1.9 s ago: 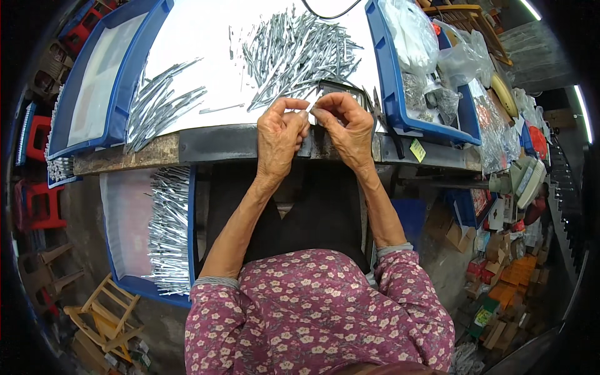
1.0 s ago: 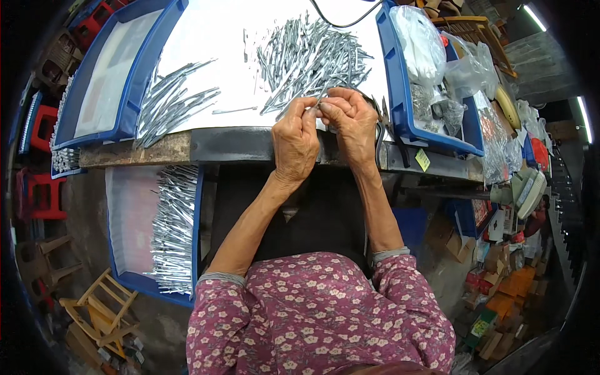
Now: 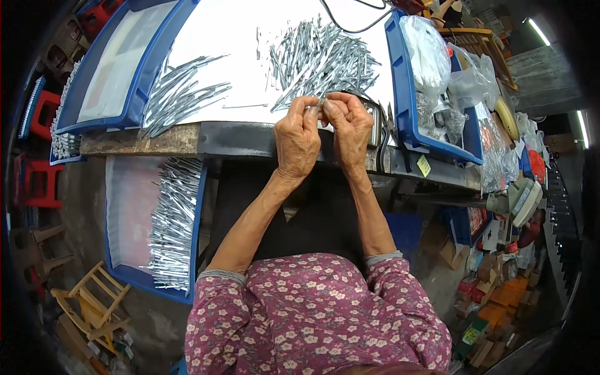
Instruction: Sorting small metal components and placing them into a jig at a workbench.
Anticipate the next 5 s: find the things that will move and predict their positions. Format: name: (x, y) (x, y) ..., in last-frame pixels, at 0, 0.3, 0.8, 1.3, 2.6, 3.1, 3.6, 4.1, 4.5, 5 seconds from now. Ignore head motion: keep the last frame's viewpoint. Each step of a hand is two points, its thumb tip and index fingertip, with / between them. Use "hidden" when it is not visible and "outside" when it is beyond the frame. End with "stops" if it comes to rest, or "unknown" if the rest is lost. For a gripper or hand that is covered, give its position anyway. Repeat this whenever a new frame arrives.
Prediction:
thin silver metal strip: (321, 102) (319, 103) (319, 102) (321, 101) (307, 100) hidden hidden hidden hidden hidden
left hand: (312, 108)/(316, 103) (311, 108)/(314, 105) (312, 107)/(315, 105) (315, 109)/(318, 104) (301, 104)/(305, 100) (281, 69)/(282, 65) (254, 51)/(256, 46) (209, 67)/(216, 64) (211, 81)/(219, 77) (212, 86)/(220, 82)
right hand: (327, 103)/(328, 98) (328, 101)/(325, 98) (325, 101)/(325, 99) (332, 91)/(327, 91) (313, 89)/(320, 77) (324, 81)/(324, 68) (340, 116)/(339, 103) (332, 128)/(328, 116) (359, 133)/(355, 120) (377, 123)/(375, 118)

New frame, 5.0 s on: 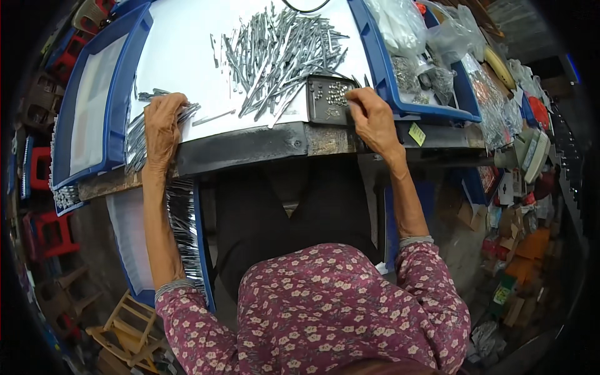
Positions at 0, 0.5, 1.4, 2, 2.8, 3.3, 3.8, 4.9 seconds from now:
thin silver metal strip: hidden (194, 113) (186, 99) (254, 96) (273, 105) (273, 105) (275, 102) (266, 107)
left hand: (177, 108)/(184, 102) (185, 118)/(191, 108) (194, 121)/(197, 111) (256, 114)/(250, 95) (271, 120)/(273, 108) (269, 119)/(272, 109) (271, 115)/(270, 107) (263, 119)/(262, 113)
right hand: (353, 100)/(350, 95) (342, 105)/(342, 101) (343, 98)/(346, 98) (332, 97)/(326, 92) (281, 104)/(283, 96) (281, 105)/(282, 98) (283, 104)/(284, 98) (273, 108)/(276, 101)

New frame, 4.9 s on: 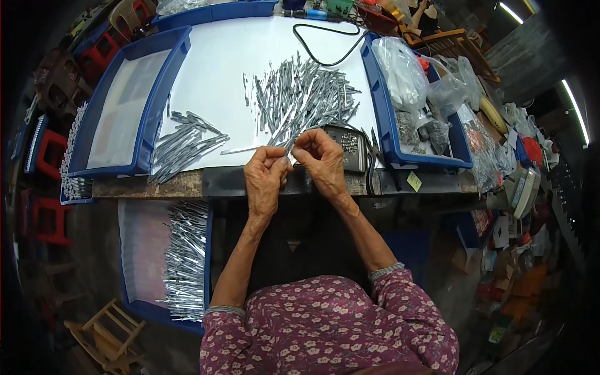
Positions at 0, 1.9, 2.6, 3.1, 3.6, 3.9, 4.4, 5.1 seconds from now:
right hand: (295, 150)/(298, 144) (296, 149)/(297, 141) (297, 148)/(301, 142) (299, 146)/(303, 138) (301, 144)/(302, 134) (337, 142)/(337, 136) (353, 149)/(352, 145) (346, 145)/(347, 143)

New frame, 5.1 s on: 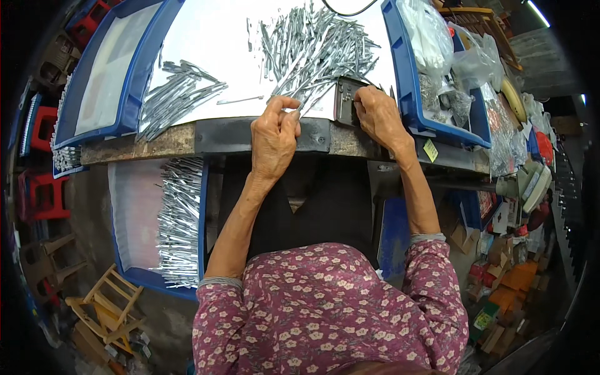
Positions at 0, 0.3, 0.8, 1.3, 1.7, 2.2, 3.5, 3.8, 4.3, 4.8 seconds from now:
thin silver metal strip: (301, 105) (299, 102) (295, 100) (299, 102) (299, 103) (302, 101) (292, 92) (294, 89) (305, 88) (303, 89)
left hand: (294, 113)/(297, 108) (294, 112)/(295, 107) (293, 108)/(293, 104) (297, 108)/(297, 104) (296, 110)/(297, 106) (297, 110)/(298, 106) (284, 100)/(286, 96) (288, 96)/(288, 95) (298, 97)/(298, 93) (294, 98)/(297, 96)
right hand: (362, 102)/(362, 99) (363, 103)/(364, 99) (355, 98)/(357, 97) (306, 106)/(309, 98) (306, 108)/(309, 99) (308, 108)/(314, 92) (300, 91)/(301, 82) (301, 89)/(303, 82) (311, 79)/(312, 77) (306, 82)/(305, 74)

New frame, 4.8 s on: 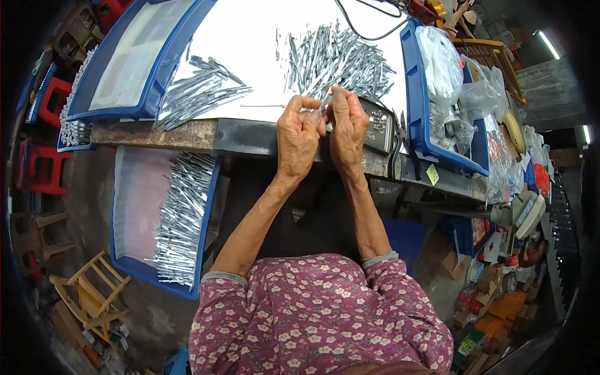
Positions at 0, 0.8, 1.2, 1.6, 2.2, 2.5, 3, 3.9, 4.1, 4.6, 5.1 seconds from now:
thin silver metal strip: hidden hidden hidden hidden hidden hidden hidden (296, 96) (297, 99) (302, 103) (340, 116)
left hand: (316, 112)/(318, 110) (316, 112)/(316, 111) (315, 112)/(317, 112) (289, 91)/(288, 83) (232, 95)/(234, 93) (230, 98)/(230, 95) (234, 95)/(234, 93) (298, 108)/(293, 103) (298, 109)/(294, 103) (301, 112)/(300, 103) (337, 123)/(337, 117)
right hand: (329, 98)/(327, 91) (320, 102)/(326, 90) (326, 101)/(331, 83) (326, 100)/(329, 86) (334, 112)/(335, 100) (333, 115)/(333, 103) (340, 121)/(339, 109) (376, 135)/(377, 130) (374, 133)/(376, 130) (375, 125)/(379, 123) (379, 124)/(380, 123)

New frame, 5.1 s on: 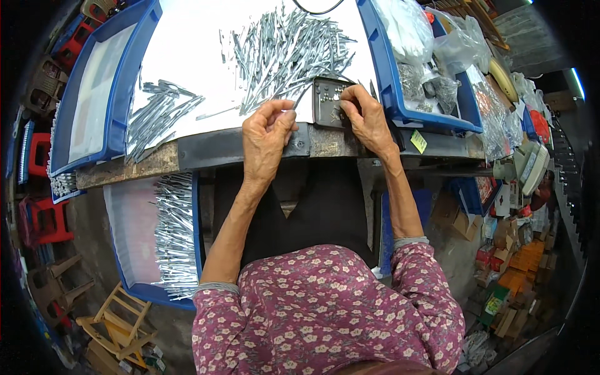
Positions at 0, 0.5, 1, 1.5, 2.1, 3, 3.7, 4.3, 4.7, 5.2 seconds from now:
thin silver metal strip: (296, 103) (320, 107) (325, 104) (322, 105) (323, 104) (314, 99) (304, 100) stops
left hand: (293, 112)/(294, 105) (317, 114)/(319, 109) (320, 112)/(322, 109) (320, 112)/(320, 108) (320, 114)/(318, 110) (312, 107)/(310, 105) (300, 109)/(299, 110) (302, 107)/(300, 108) (304, 105)/(304, 106) (302, 108)/(301, 110)
right hand: (345, 101)/(347, 99) (347, 103)/(345, 97) (335, 106)/(336, 98) (332, 106)/(332, 98) (330, 106)/(334, 99) (320, 100)/(325, 92) (311, 103)/(316, 92) (314, 101)/(321, 87) (316, 99)/(324, 81) (312, 100)/(322, 80)

